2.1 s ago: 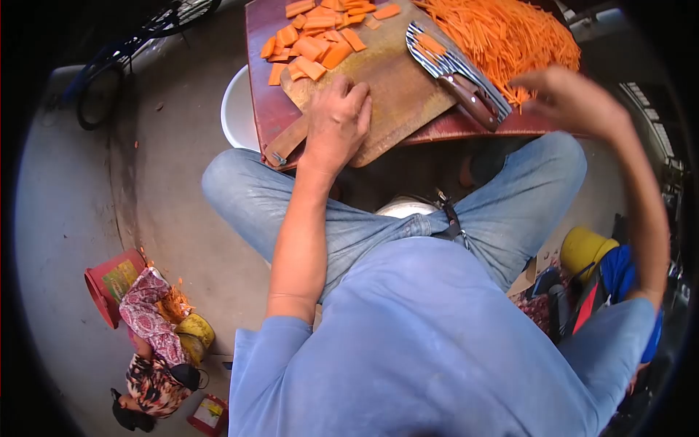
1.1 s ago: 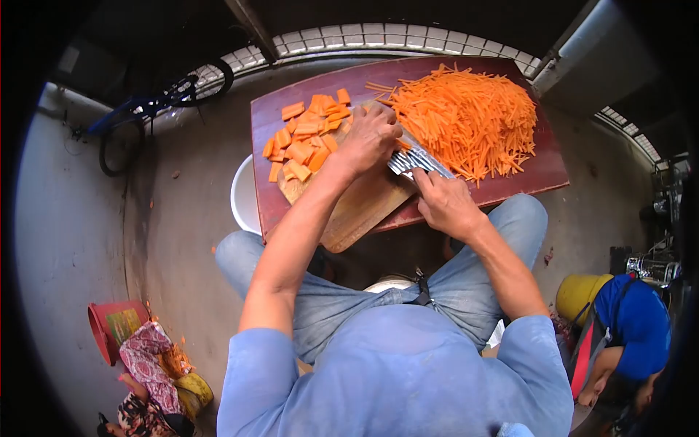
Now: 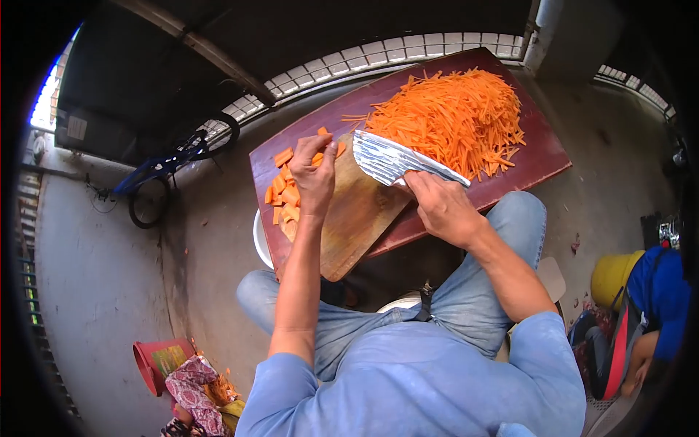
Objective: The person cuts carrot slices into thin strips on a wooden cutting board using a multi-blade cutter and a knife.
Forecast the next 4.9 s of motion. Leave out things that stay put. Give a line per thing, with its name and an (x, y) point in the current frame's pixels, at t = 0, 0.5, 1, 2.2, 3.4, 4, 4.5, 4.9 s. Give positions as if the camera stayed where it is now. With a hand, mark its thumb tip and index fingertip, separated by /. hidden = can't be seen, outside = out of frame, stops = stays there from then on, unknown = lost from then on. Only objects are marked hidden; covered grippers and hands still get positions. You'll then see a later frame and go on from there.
striped-blade knife with wooden handle: (402, 163) (386, 189) (394, 169) (373, 197) (364, 231) (364, 233) (354, 235) (347, 225)
small stack of carrot slices: hidden hidden hidden (272, 188) (344, 220) stops
left hand: (334, 144)/(330, 136) (427, 137)/(426, 120) (396, 96)/(393, 69) (290, 191)/(286, 181) (355, 235)/(341, 219) (356, 235)/(346, 218) stops
right hand: (426, 200)/(408, 177) (408, 213)/(399, 204) (422, 200)/(411, 178) (401, 221)/(395, 211) (378, 255)/(377, 232) (382, 255)/(380, 236) (374, 262)/(374, 237) (361, 251)/(361, 235)

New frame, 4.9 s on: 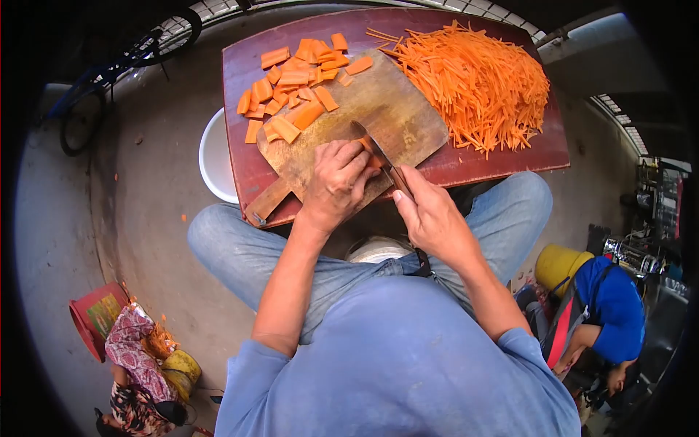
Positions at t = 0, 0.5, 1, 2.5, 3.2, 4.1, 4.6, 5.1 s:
left hand: (373, 171)/(371, 156) (372, 172)/(371, 154) (371, 172)/(371, 154) (356, 173)/(368, 161) (357, 172)/(367, 160) (356, 172)/(366, 163) stops

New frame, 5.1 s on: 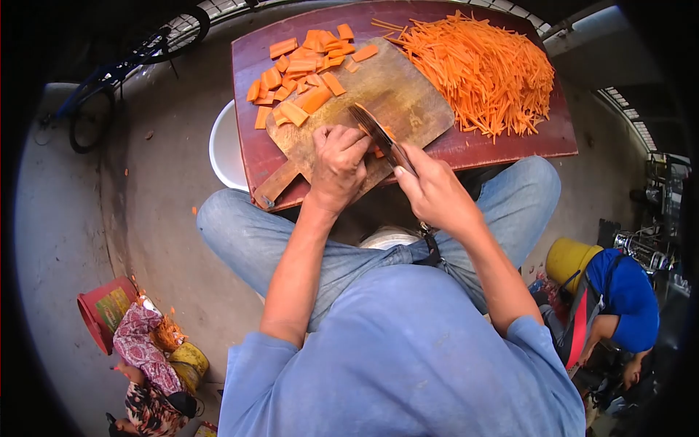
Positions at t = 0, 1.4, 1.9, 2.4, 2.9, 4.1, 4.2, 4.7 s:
striped-blade knife with wooden handle: (381, 138) (379, 132) (386, 143) (383, 149) (379, 145) (401, 137) (425, 105) (498, 69)
small stack of carrot slices: (375, 147) (374, 138) (375, 138) (379, 124) (379, 122) hidden hidden hidden
left hand: (360, 154)/(370, 144) (362, 152)/(371, 145) (359, 156)/(368, 149) (359, 153)/(369, 145) (359, 153)/(367, 145) (344, 130)/(342, 129) (349, 133)/(347, 132) (370, 131)/(369, 126)
right hand: (400, 169)/(398, 152) (399, 160)/(397, 143) (405, 179)/(405, 161) (402, 180)/(401, 162) (400, 178)/(397, 159) (416, 147)/(410, 144) (439, 114)/(434, 114) (508, 82)/(497, 78)

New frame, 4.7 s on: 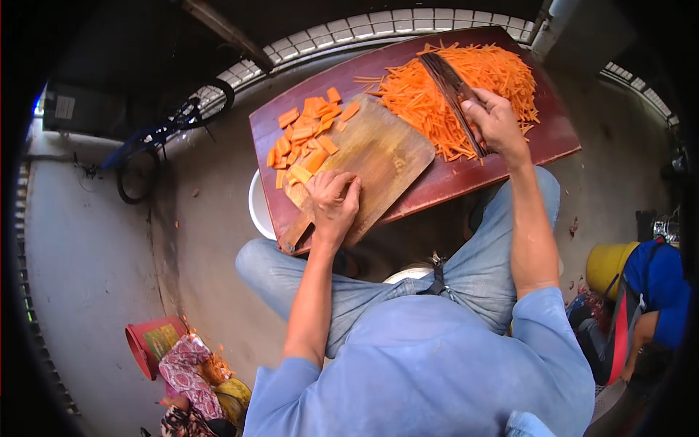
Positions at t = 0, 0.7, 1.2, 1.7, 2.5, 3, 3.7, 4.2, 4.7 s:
striped-blade knife with wooden handle: (453, 93) (450, 109) (460, 117) (435, 105) (418, 120) (413, 123) (410, 121) (403, 128) (386, 179)
small stack of carrot slices: hidden hidden hidden hidden (280, 155) (284, 146) (282, 147) (314, 163) (357, 186)
left hand: (358, 180)/(354, 176) (439, 85)/(428, 57) (453, 104)/(445, 72) (302, 127)/(302, 111) (288, 161)/(277, 142) (288, 148)/(281, 134) (287, 146)/(278, 131) (315, 170)/(311, 163) (361, 201)/(349, 176)
right hand: (464, 103)/(457, 101) (455, 135)/(455, 128) (453, 139)/(452, 131) (456, 136)/(456, 125) (442, 145)/(440, 132) (439, 148)/(438, 135) (437, 149)/(431, 131) (430, 155)/(425, 138) (405, 201)/(403, 186)

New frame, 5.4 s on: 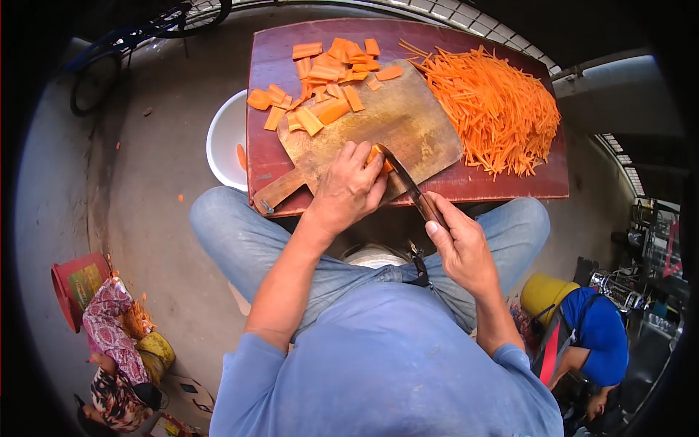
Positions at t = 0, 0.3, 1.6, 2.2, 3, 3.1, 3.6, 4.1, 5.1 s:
striped-blade knife with wooden handle: (407, 181) (406, 180) (399, 170) (391, 159) (384, 163) (384, 161) (394, 174) (391, 176) (377, 165)
left hand: (380, 178)/(380, 161) (380, 177)/(379, 161) (379, 180)/(378, 163) (378, 178)/(380, 160) (373, 176)/(376, 162) (374, 176)/(377, 163) (374, 178)/(376, 166) (369, 178)/(373, 170) (358, 183)/(371, 176)
right hand: (431, 223)/(431, 195) (426, 223)/(428, 193) (421, 208)/(417, 186) (409, 192)/(406, 171) (402, 198)/(396, 175) (403, 198)/(398, 175) (413, 210)/(411, 190) (407, 209)/(405, 189) (396, 197)/(395, 178)

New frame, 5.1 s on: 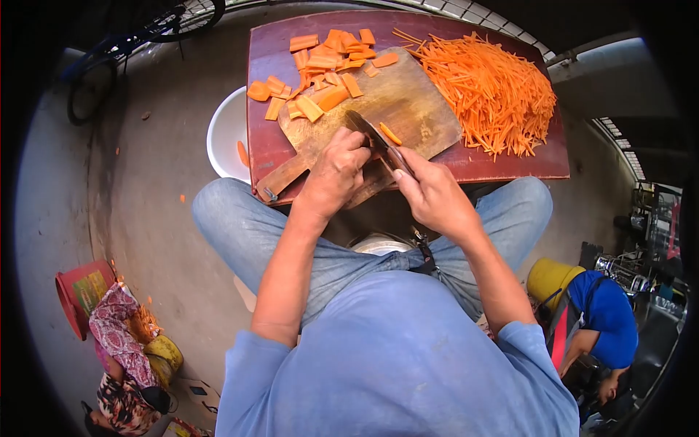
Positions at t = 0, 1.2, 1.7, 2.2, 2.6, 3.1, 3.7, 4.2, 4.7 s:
striped-blade knife with wooden handle: (378, 144) (374, 143) (380, 149) (379, 152) (380, 153) (382, 153) (382, 155) (383, 176) (496, 93)
small stack of carrot slices: (368, 144) (372, 147) (372, 155) (370, 154) (372, 155) (371, 155) (380, 138) (389, 142) hidden
left hand: (360, 164)/(373, 157) (357, 163)/(367, 157) (355, 161)/(369, 153) (355, 162)/(369, 153) (354, 164)/(368, 155) (356, 163)/(369, 155) (356, 161)/(364, 157) (338, 135)/(338, 131) (371, 143)/(372, 137)
right hand: (398, 175)/(396, 156) (397, 172)/(392, 152) (401, 179)/(396, 159) (400, 181)/(397, 165) (402, 183)/(397, 165) (404, 184)/(400, 168) (400, 181)/(398, 171) (401, 183)/(395, 188) (505, 116)/(501, 102)

